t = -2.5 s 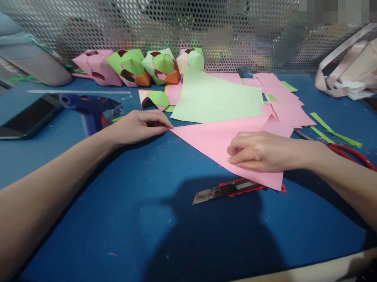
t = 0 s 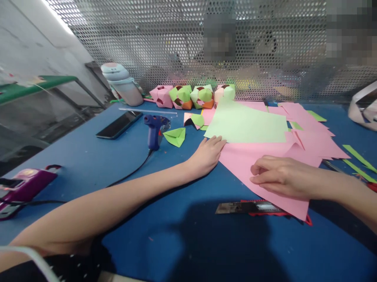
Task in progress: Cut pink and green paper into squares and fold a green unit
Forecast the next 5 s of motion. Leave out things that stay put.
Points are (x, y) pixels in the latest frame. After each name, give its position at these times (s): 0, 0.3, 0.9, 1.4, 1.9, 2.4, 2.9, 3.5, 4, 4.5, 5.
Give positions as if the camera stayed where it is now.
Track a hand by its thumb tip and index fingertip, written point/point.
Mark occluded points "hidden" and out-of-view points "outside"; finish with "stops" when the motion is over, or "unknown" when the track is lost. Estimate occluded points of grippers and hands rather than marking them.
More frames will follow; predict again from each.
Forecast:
folded pink paper sheet: (266, 161) (264, 162) (266, 161) (265, 161) (265, 162) (265, 170) (265, 165) (267, 163) (266, 163) (262, 164) (264, 167)
left hand: (219, 149)/(226, 144) (211, 144)/(217, 146) (219, 146)/(220, 146) (223, 158)/(216, 160) (244, 203)/(250, 183) (245, 202)/(251, 183) (246, 202)/(250, 183) (231, 172)/(218, 157) (227, 164)/(210, 157) (228, 164)/(207, 153) (236, 169)/(211, 154)
right hand: (261, 182)/(254, 189) (261, 183)/(255, 189) (260, 183)/(255, 189) (261, 183)/(254, 189) (264, 186)/(253, 190) (247, 165)/(239, 168) (247, 173)/(234, 162) (251, 181)/(237, 166) (251, 180)/(237, 166) (250, 189)/(237, 164) (242, 182)/(237, 165)

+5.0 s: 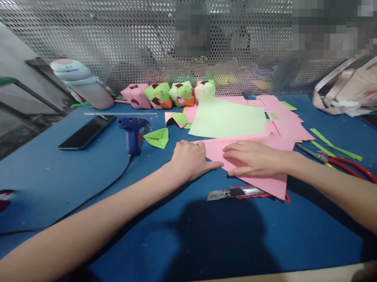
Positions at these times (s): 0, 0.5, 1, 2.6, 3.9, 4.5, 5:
folded pink paper sheet: (247, 157) (250, 155) (251, 155) (244, 155) (229, 120) (232, 150) (233, 139)
left hand: (223, 162)/(198, 152) (222, 162)/(198, 146) (223, 161)/(196, 151) (212, 159)/(205, 141) (216, 105)/(215, 107) (212, 180)/(222, 167) (212, 167)/(214, 152)
right hand: (229, 173)/(223, 158) (213, 152)/(207, 144) (228, 150)/(228, 150) (246, 141)/(250, 129) (284, 103)/(276, 101) (262, 150)/(256, 153) (260, 150)/(258, 153)

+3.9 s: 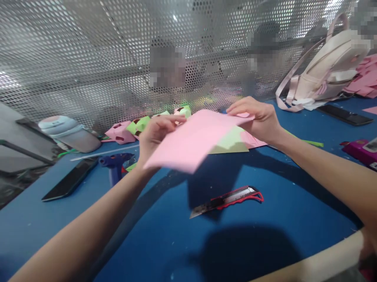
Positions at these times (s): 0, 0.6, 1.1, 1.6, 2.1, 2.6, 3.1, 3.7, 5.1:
folded pink paper sheet: (196, 139) (210, 163) (209, 153) (211, 150) (210, 149) (211, 148) stops
left hand: (182, 129)/(184, 131) (191, 196)/(200, 182) (193, 184)/(194, 169) (190, 157)/(183, 166) (189, 160)/(187, 163) (189, 158)/(186, 159) (188, 160)/(184, 160) (188, 160)/(185, 155) (188, 160)/(189, 159)
right hand: (232, 118)/(228, 117) (239, 157)/(235, 160) (236, 158)/(236, 161) (233, 151)/(241, 153) (235, 148)/(242, 153) (235, 148)/(244, 153) (236, 151)/(244, 155) (237, 151)/(243, 154) (240, 153)/(236, 145)

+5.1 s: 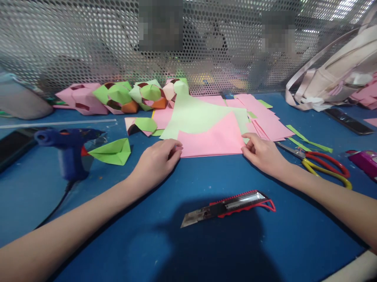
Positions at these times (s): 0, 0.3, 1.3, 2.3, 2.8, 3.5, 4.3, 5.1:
left hand: (181, 150)/(182, 148) (181, 151)/(182, 153) (186, 155)/(210, 153) (166, 158)/(173, 160) (216, 179)/(215, 153) (212, 175)/(208, 153) (207, 170)/(205, 148) (203, 179)/(203, 166)
right hand: (245, 148)/(240, 138) (244, 148)/(240, 138) (235, 150)/(214, 152) (263, 144)/(253, 148) (212, 183)/(207, 150) (212, 182)/(209, 150) (215, 178)/(213, 149) (222, 187)/(213, 160)

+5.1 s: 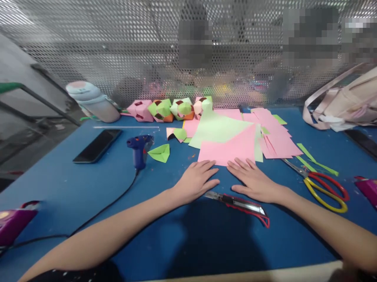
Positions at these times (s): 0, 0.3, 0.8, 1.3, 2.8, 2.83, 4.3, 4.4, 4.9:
folded pink paper sheet: (231, 150) (230, 150) (231, 149) (226, 159) (232, 167) (232, 167) (230, 167) (230, 167) hidden
red utility knife: (239, 205) (239, 205) (237, 204) (282, 172) (282, 190) (283, 190) (282, 195) stops
left hand: (218, 182)/(218, 172) (206, 162)/(208, 154) (218, 156)/(219, 146) (219, 152)/(219, 154) (222, 176)/(239, 172) stops
right hand: (231, 190)/(226, 168) (235, 194)/(228, 170) (244, 212)/(240, 203) (288, 180)/(281, 172) (292, 197)/(281, 186) (292, 197)/(281, 186) (291, 204)/(280, 191) (291, 204)/(279, 191) (289, 206)/(279, 194)

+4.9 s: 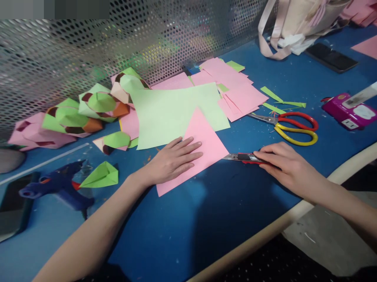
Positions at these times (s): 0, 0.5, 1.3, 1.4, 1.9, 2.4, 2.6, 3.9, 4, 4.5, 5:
red utility knife: (253, 158) (251, 160) (245, 165) (245, 166) (240, 168) (235, 170) (235, 171) (227, 175) (226, 175) (223, 178) (221, 180)
right hand: (263, 164)/(251, 156) (262, 165)/(250, 157) (258, 171)/(246, 163) (257, 172)/(245, 163) (252, 174)/(241, 165) (247, 176)/(237, 168) (246, 176)/(234, 168) (238, 182)/(226, 174) (238, 182)/(225, 174) (236, 184)/(225, 176) (232, 187)/(221, 178)

